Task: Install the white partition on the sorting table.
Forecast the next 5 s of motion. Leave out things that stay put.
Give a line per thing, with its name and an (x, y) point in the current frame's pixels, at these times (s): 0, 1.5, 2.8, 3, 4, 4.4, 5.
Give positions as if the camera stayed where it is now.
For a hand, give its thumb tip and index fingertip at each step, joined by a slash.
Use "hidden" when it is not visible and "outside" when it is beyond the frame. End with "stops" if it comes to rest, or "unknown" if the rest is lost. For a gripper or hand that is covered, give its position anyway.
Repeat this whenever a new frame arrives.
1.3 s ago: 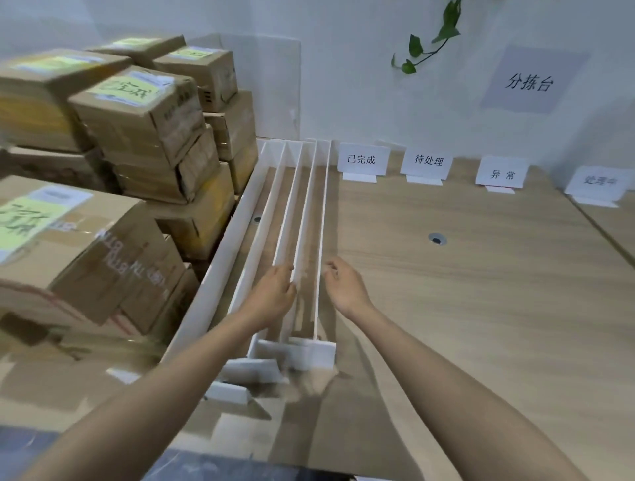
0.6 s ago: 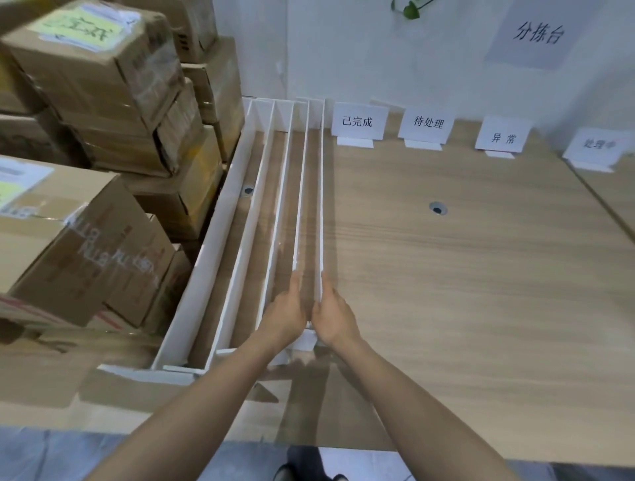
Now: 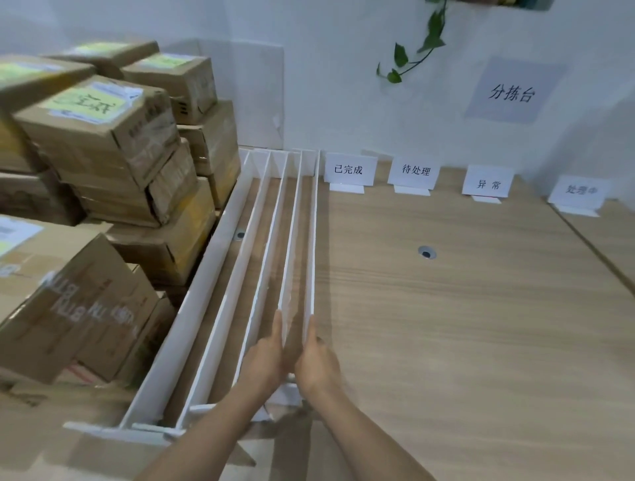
long white partition: (314, 253) (516, 213) outside outside outside outside outside
long white partition: (291, 253) (411, 205) outside outside outside outside outside
left hand: (285, 350)/(272, 304) (351, 364)/(360, 300) outside outside outside outside outside
right hand: (307, 355)/(316, 311) (545, 401)/(536, 326) outside outside outside outside outside

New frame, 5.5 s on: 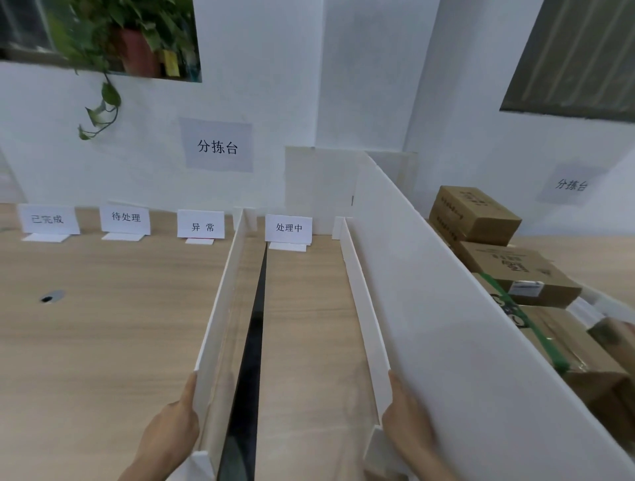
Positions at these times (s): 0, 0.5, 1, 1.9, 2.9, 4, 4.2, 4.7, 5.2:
long white partition: (364, 303) (363, 299) (363, 300) (360, 301) (346, 305) stops
long white partition: (223, 303) (222, 302) (222, 300) (208, 302) (201, 308) stops
left hand: (186, 408)/(186, 363) (186, 402)/(188, 359) (186, 396)/(186, 355) (163, 408)/(165, 366) (162, 386)/(154, 355) (106, 385)/(106, 353) (83, 387)/(83, 355) outside outside
right hand: (400, 406)/(394, 366) (392, 408)/(391, 367) (388, 405)/(389, 365) (388, 411)/(387, 370) (351, 396)/(364, 370) (285, 383)/(302, 356) (263, 373)/(278, 349) (180, 378)/(188, 367) outside/(16, 376)

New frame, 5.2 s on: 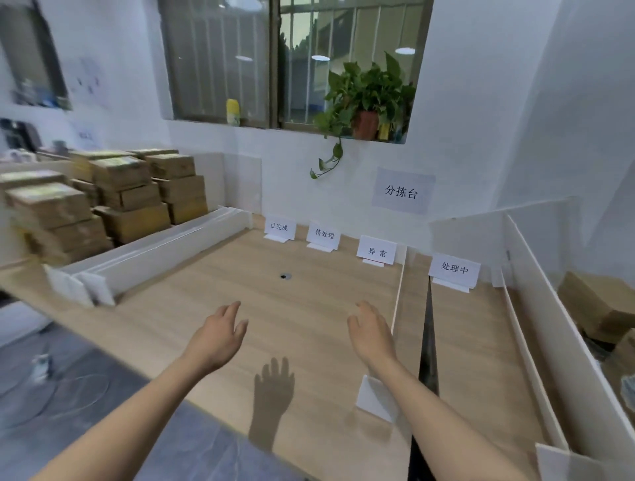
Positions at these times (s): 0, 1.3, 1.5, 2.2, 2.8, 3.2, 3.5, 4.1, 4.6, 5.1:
long white partition: (189, 250) (189, 250) (189, 250) (189, 250) (189, 250) (192, 252) (194, 252) (211, 236) (250, 227) (289, 247)
long white partition: (174, 245) (174, 245) (174, 245) (174, 245) (174, 245) (175, 248) (175, 247) (184, 230) (208, 219) (239, 226)
left hand: (245, 317)/(236, 299) outside outside (52, 245)/(56, 239) (89, 263)/(104, 255) (94, 270)/(108, 255) (91, 271)/(103, 254) (101, 254)/(113, 236) (120, 243)/(135, 228) (148, 254)/(164, 238)
right hand: (354, 316)/(356, 303) (48, 260)/(59, 254) (57, 246)/(66, 239) (115, 243)/(123, 241) (106, 262)/(123, 260) (107, 272)/(128, 260) (110, 274)/(131, 261) (132, 259)/(148, 247) (165, 255)/(181, 241) (206, 276)/(223, 261)

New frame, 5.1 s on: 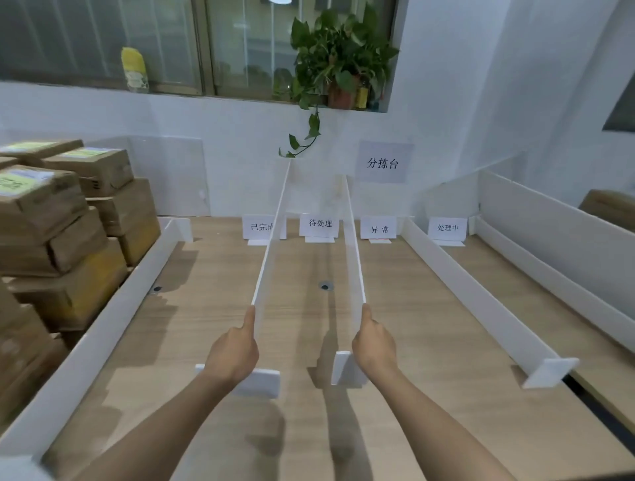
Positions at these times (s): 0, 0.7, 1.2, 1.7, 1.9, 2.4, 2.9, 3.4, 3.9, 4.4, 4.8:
long white partition: (354, 253) (371, 267) (365, 259) (371, 252) (368, 258) (374, 270) (370, 270) (370, 276) (365, 285) stops
long white partition: (272, 243) (297, 252) (299, 250) (295, 248) (296, 251) (307, 256) (305, 268) (300, 275) (294, 285) (286, 285) (282, 286)
left hand: (242, 338)/(246, 301) (282, 325)/(282, 302) (286, 313)/(286, 286) (300, 313)/(297, 286) (310, 315)/(305, 288) (320, 322)/(316, 294) (313, 333)/(309, 304) (312, 347)/(307, 318) (303, 361)/(296, 330) (291, 367)/(284, 334) (288, 372)/(280, 338)
right hand: (371, 334)/(370, 303) (402, 336)/(398, 309) (392, 318)/(389, 294) (404, 302)/(400, 280) (411, 308)/(403, 285) (423, 333)/(415, 305) (413, 331)/(406, 306) (412, 343)/(406, 316) (409, 358)/(401, 329) stops

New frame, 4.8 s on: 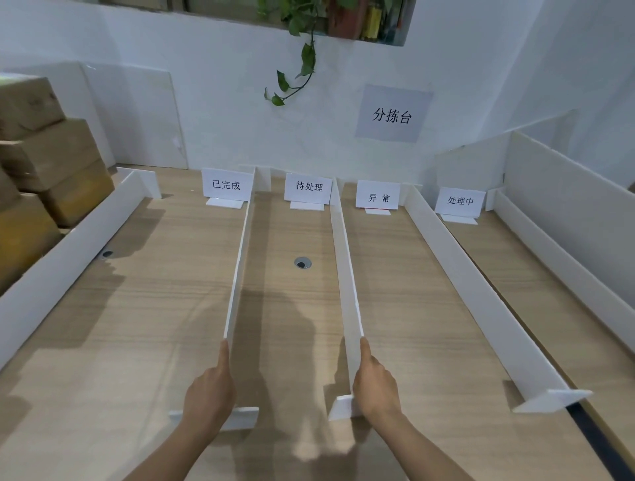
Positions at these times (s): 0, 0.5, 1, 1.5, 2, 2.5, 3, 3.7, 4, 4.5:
long white partition: (67, 258) (67, 258) (67, 258) (67, 258) (67, 258) (67, 258) (67, 258) (55, 280) (50, 279) (54, 267)
left hand: (219, 378)/(215, 335) (224, 370)/(221, 333) (209, 380)/(213, 339) (180, 383)/(177, 361) (21, 413)/(27, 371) outside outside outside outside outside
right hand: (370, 375)/(368, 336) (364, 360)/(364, 341) (347, 358)/(356, 338) (329, 359)/(339, 337) (247, 388)/(264, 350) (63, 393)/(91, 351) outside/(23, 366) (53, 368)/(84, 343) (91, 352)/(119, 333) (103, 346)/(128, 326)

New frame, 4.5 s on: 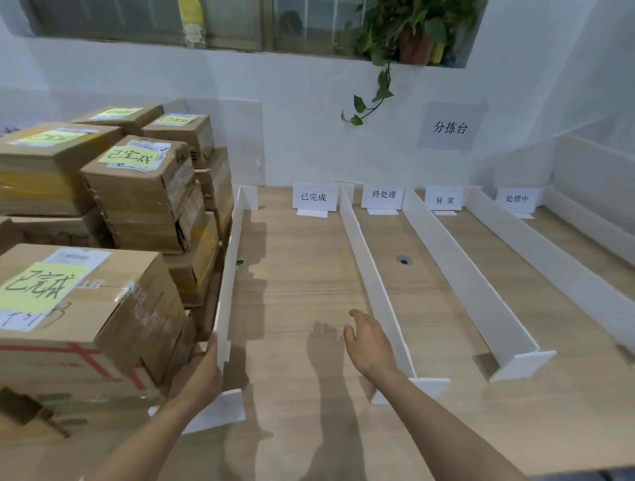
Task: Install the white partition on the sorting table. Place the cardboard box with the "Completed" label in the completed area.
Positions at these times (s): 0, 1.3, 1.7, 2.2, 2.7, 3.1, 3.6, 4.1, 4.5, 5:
long white partition: (229, 273) (239, 268) (240, 271) (243, 266) (222, 318) stops
red-striped cardboard box with yellow Completed label: (65, 309) (65, 309) (65, 309) (65, 309) (65, 309) (65, 309) (65, 309) (61, 302) (78, 297) (117, 249)
left hand: (208, 354)/(199, 333) (208, 351)/(202, 343) (216, 335)/(212, 370) (227, 341)/(222, 320) (237, 286)/(233, 275) (217, 271)/(210, 261) (51, 249)/(55, 236) outside outside outside/(11, 210)
right hand: (350, 322)/(352, 308) (343, 339)/(344, 323) (347, 338)/(349, 325) (344, 324)/(345, 309) (336, 291)/(336, 274) (310, 272)/(310, 253) (194, 263)/(196, 251) (118, 293)/(129, 269) (127, 298)/(133, 269) (179, 253)/(176, 220)

